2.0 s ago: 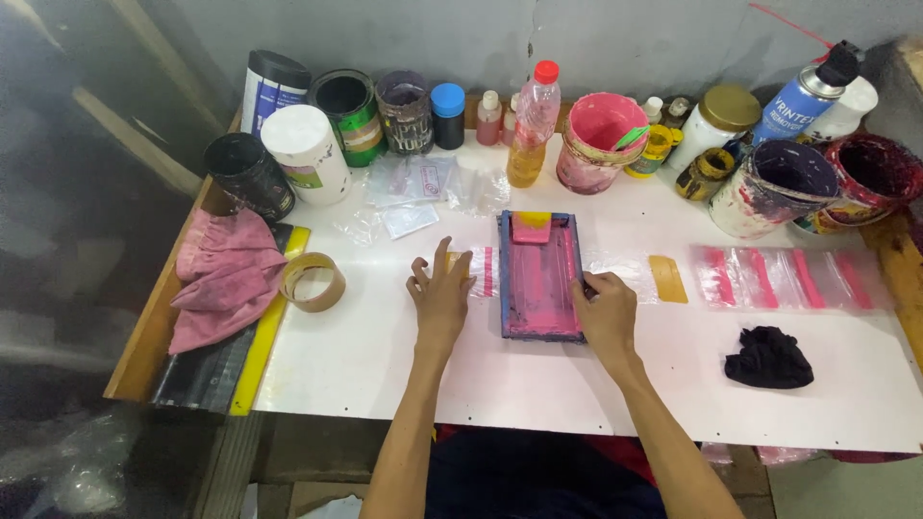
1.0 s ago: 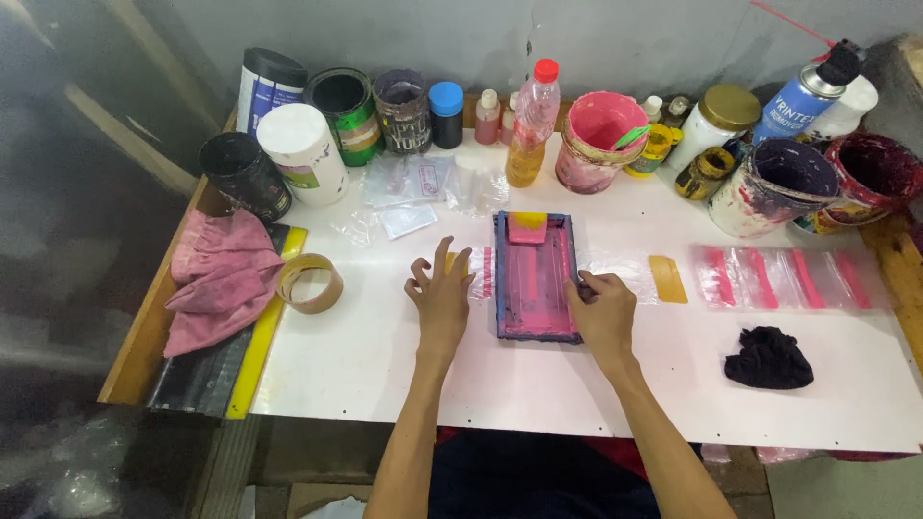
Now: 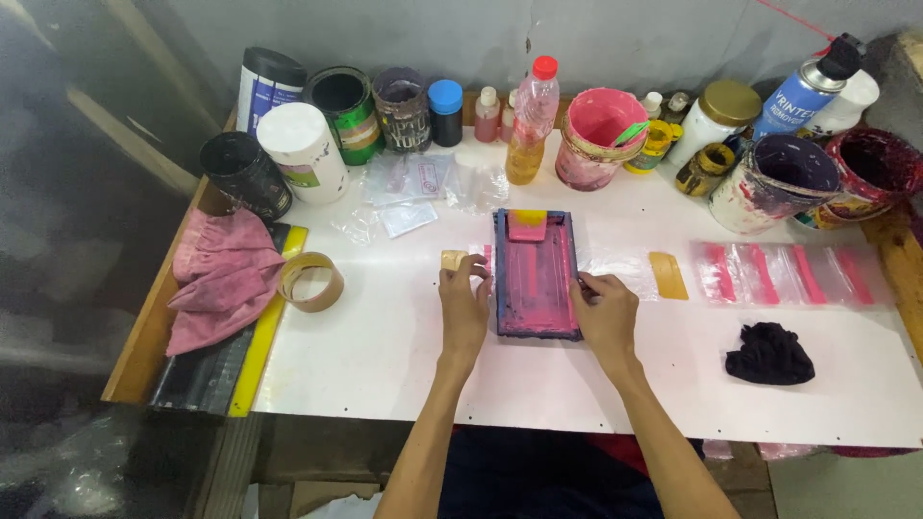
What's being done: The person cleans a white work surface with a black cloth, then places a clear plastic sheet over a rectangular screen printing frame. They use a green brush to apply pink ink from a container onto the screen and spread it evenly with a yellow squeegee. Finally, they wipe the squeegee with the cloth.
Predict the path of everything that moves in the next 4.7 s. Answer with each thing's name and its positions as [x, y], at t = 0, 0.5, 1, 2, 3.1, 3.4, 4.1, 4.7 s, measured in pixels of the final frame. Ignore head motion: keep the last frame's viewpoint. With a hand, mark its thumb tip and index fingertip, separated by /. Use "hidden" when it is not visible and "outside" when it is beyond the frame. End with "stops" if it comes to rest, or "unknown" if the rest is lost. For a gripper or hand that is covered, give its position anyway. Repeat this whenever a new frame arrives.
left hand: [488, 282]/[487, 266] [500, 290]/[494, 272] stops
right hand: [572, 284]/[577, 275] [572, 285]/[576, 275] [572, 285]/[575, 275] [533, 224]/[528, 209] [536, 214]/[545, 229] [508, 225]/[539, 217] [510, 228]/[544, 206] [506, 228]/[549, 203]

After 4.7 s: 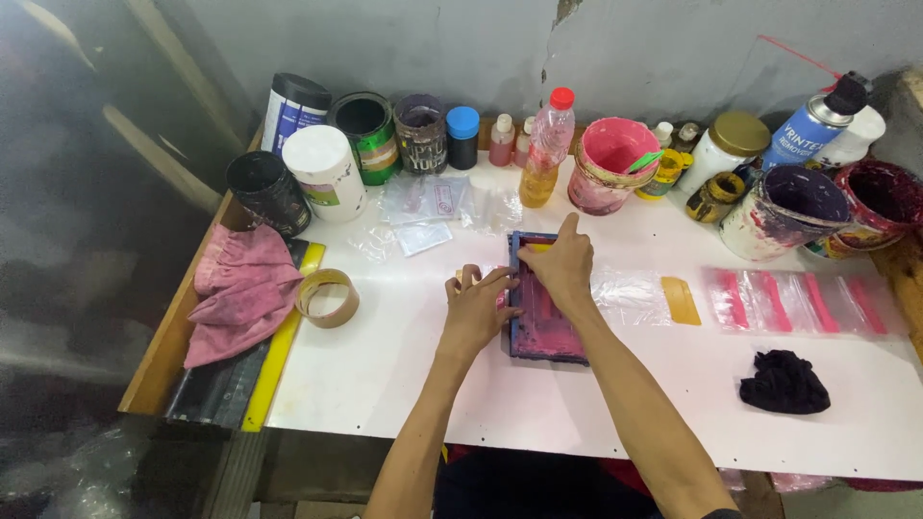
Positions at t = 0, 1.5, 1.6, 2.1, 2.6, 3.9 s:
small yellow squeegee: [539, 251] [547, 246] [548, 251] [548, 271] [546, 268] [543, 252]
right hand: [521, 249]/[563, 226] [554, 248]/[551, 239] [554, 253]/[551, 243] [556, 276]/[559, 270] [555, 269]/[548, 259] [552, 250]/[550, 252]

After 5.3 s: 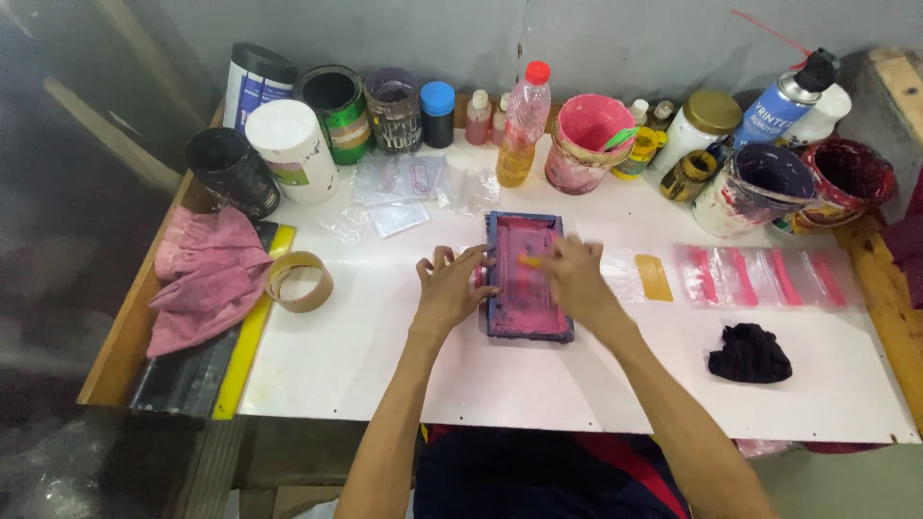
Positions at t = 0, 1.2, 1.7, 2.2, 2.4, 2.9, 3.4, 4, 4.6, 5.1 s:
small yellow squeegee: [535, 262] [533, 261] [535, 242] [537, 314] [545, 289] [551, 264] [555, 266] [554, 275] [547, 277] [544, 277]
left hand: [494, 293]/[490, 270] [492, 282]/[491, 272] [497, 284]/[493, 269] [497, 283]/[492, 269] [497, 283]/[492, 269] [500, 271]/[505, 276] [534, 285]/[545, 293] [538, 282]/[542, 282] [533, 279]/[535, 270] [559, 274]/[500, 261]
right hand: [546, 267]/[535, 270] [542, 265]/[538, 268] [541, 237]/[540, 247] [552, 321]/[546, 323] [550, 300]/[548, 297] [562, 265]/[554, 264] [570, 271]/[556, 267] [568, 279]/[557, 277] [559, 281]/[555, 268] [621, 290]/[611, 252]

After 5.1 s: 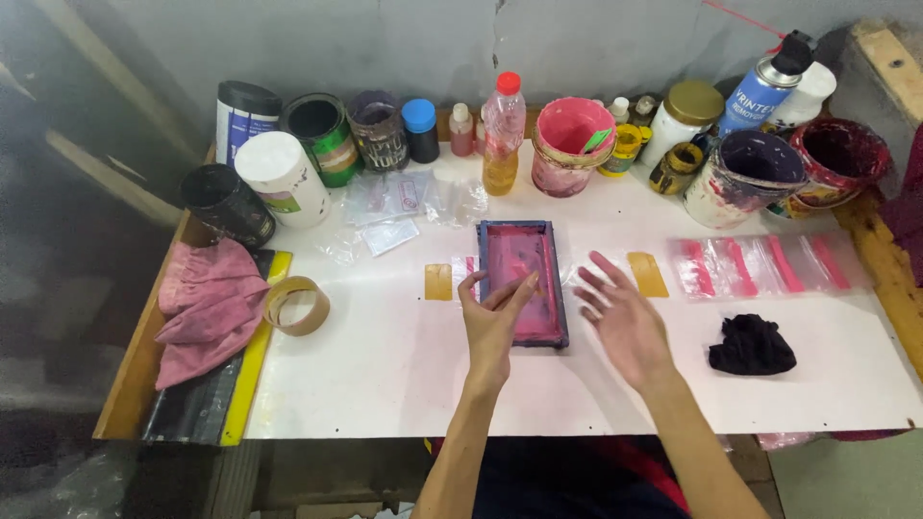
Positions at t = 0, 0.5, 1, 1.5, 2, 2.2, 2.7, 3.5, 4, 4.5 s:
small yellow squeegee: [525, 283] [539, 278] [533, 270] [526, 267] [529, 264] [524, 260] [532, 264] [533, 272] stops
black cloth: [751, 347] [742, 336] [611, 282] [572, 261] [584, 288] [588, 265] [608, 266] [603, 281] [599, 279] [617, 282]
left hand: [537, 279]/[484, 269] [537, 279]/[510, 264] [521, 273]/[504, 255] [522, 267]/[493, 252] [557, 281]/[481, 242] [543, 274]/[473, 239] [547, 276]/[486, 246] [536, 269]/[489, 252] stops
right hand: [604, 290]/[593, 253] [759, 354]/[761, 337] [623, 281]/[632, 280] [575, 256]/[566, 250] [589, 253]/[580, 272] [599, 247]/[584, 230] [600, 261]/[597, 266] [584, 257]/[596, 279] [582, 274]/[596, 260] [580, 281]/[594, 264]

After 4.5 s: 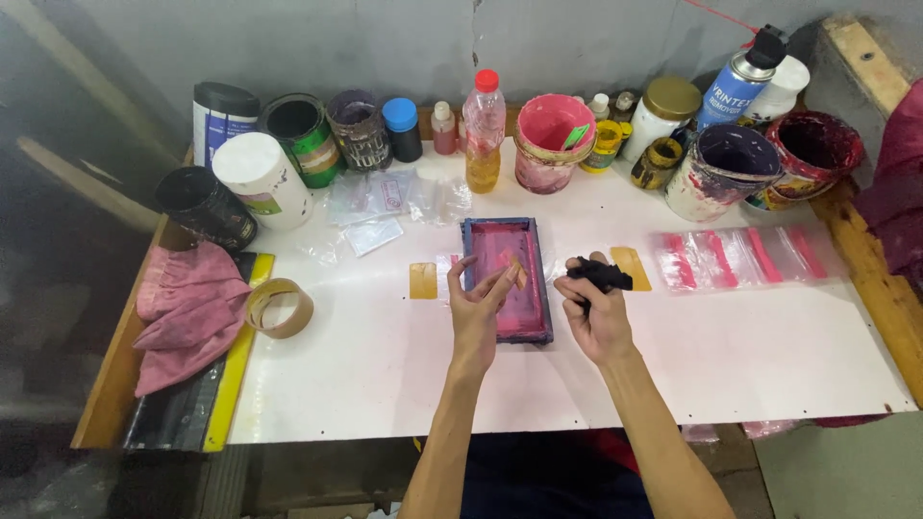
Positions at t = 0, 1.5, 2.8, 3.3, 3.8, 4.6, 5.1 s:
black cloth: [598, 278] [537, 301] [542, 287] [536, 296] [543, 286] [544, 284] [532, 298]
left hand: [515, 269]/[473, 253] [501, 279]/[486, 251] [494, 280]/[488, 260] [486, 275]/[486, 257] [490, 278]/[488, 258] [499, 280]/[493, 256] [488, 275]/[485, 253]
right hand: [562, 278]/[576, 261] [534, 311]/[511, 289] [543, 294]/[520, 275] [536, 306]/[515, 284] [543, 294]/[520, 273] [542, 289]/[520, 270] [532, 304]/[510, 288]

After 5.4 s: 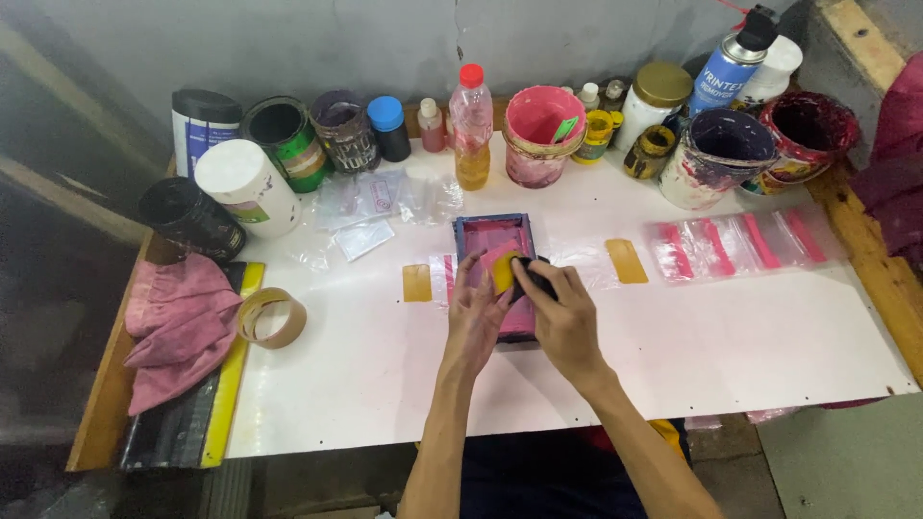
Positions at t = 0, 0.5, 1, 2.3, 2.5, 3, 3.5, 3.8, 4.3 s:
black cloth: [532, 280] [528, 288] [595, 301] [592, 291] [599, 293] [590, 266] [617, 284] [696, 291] [720, 323]
right hand: [535, 285]/[511, 267] [533, 293]/[505, 280] [612, 266]/[591, 270] [600, 269]/[586, 268] [656, 253]/[603, 265] [579, 283]/[592, 239] [641, 254]/[622, 280] [686, 297]/[690, 287] [546, 299]/[565, 286]

